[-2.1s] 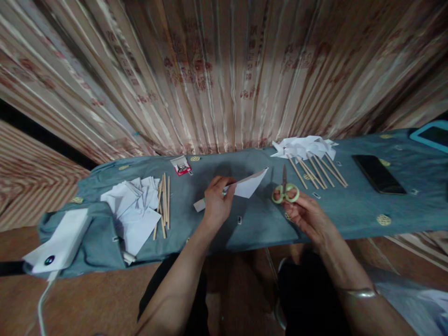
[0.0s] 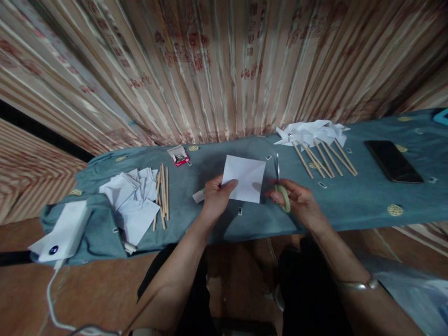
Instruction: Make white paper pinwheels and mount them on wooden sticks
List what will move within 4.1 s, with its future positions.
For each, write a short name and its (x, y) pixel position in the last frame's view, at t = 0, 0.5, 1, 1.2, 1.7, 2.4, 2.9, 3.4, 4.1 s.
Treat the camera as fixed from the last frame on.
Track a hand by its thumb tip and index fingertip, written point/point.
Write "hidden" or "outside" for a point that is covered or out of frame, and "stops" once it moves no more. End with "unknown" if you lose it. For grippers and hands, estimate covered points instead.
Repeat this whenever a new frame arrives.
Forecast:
white paper square: (243, 178) (234, 173) (239, 175) (239, 175) (240, 176) (240, 177) (243, 179) (245, 181) (246, 182)
green-handled scissors: (279, 182) (266, 213) stops
left hand: (239, 182)/(238, 180) (230, 176)/(228, 174) (234, 178)/(233, 177) (235, 179)/(233, 177) (235, 179)/(234, 177) (235, 180)/(234, 178) (238, 182)/(237, 180) (241, 184)/(240, 182) (242, 185)/(240, 184)
right hand: (268, 194)/(268, 185) (268, 228)/(257, 220) (267, 225)/(256, 217) (266, 226)/(256, 217) (268, 226)/(257, 218) (263, 226)/(257, 220) stops

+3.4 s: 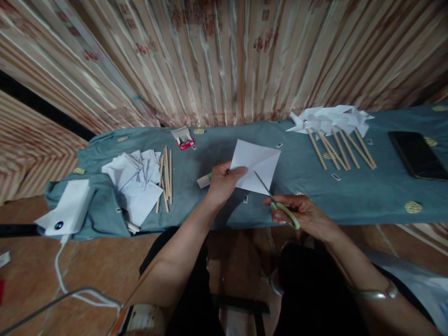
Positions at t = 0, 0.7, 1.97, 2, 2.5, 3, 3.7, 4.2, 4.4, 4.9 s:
white paper square: (254, 167) (255, 168) (258, 171) (261, 175) (269, 191) (270, 154) (241, 153) stops
green-handled scissors: (273, 199) (273, 200) (316, 175) (319, 171) (295, 174) (304, 156) (277, 172) (261, 194) stops
left hand: (249, 170)/(248, 168) (251, 171)/(248, 171) (251, 175)/(248, 170) (253, 178)/(251, 172) (266, 180)/(263, 172) (260, 164)/(262, 164) (230, 152)/(233, 151) stops
right hand: (272, 214)/(263, 207) (270, 214)/(264, 207) (308, 184)/(298, 180) (311, 181)/(301, 176) (282, 191)/(280, 178) (281, 161)/(288, 160) (275, 175)/(263, 177) (258, 205)/(249, 204) stops

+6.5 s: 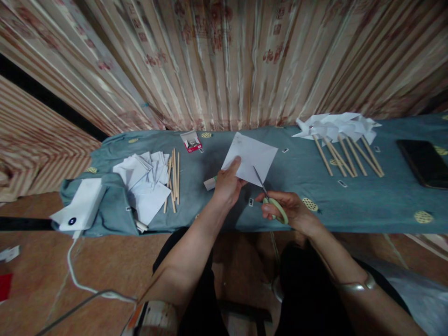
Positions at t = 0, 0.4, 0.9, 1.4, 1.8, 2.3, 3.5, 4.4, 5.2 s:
white paper square: (250, 159) (252, 159) (253, 161) (253, 160) (253, 160) (253, 162) (251, 160) (270, 191) (266, 169)
green-handled scissors: (267, 195) (268, 195) (268, 194) (268, 194) (268, 193) (268, 193) (265, 196) (301, 177) (295, 171)
left hand: (242, 156)/(244, 159) (244, 157)/(245, 161) (246, 157)/(246, 161) (247, 156)/(246, 164) (246, 157)/(247, 163) (247, 158)/(247, 166) (244, 157)/(245, 161) (267, 184)/(264, 185) (263, 170)/(263, 168)
right hand: (260, 208)/(257, 203) (259, 207)/(258, 203) (259, 207)/(259, 203) (258, 207)/(258, 203) (258, 206)/(259, 203) (257, 206)/(258, 203) (255, 207)/(256, 205) (286, 188)/(284, 180) (274, 177)/(280, 171)

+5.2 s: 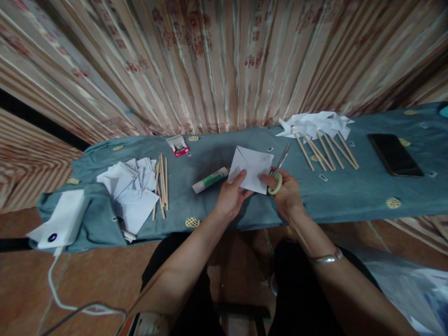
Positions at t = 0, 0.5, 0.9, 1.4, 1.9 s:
white paper square: (251, 170) (232, 158) (234, 158) stops
green-handled scissors: (277, 170) (261, 192) (257, 198) stops
left hand: (247, 171)/(248, 169) (225, 159)/(228, 159) (227, 160)/(230, 159) stops
right hand: (258, 177)/(264, 170) (255, 199)/(250, 198) (251, 210)/(250, 209) stops

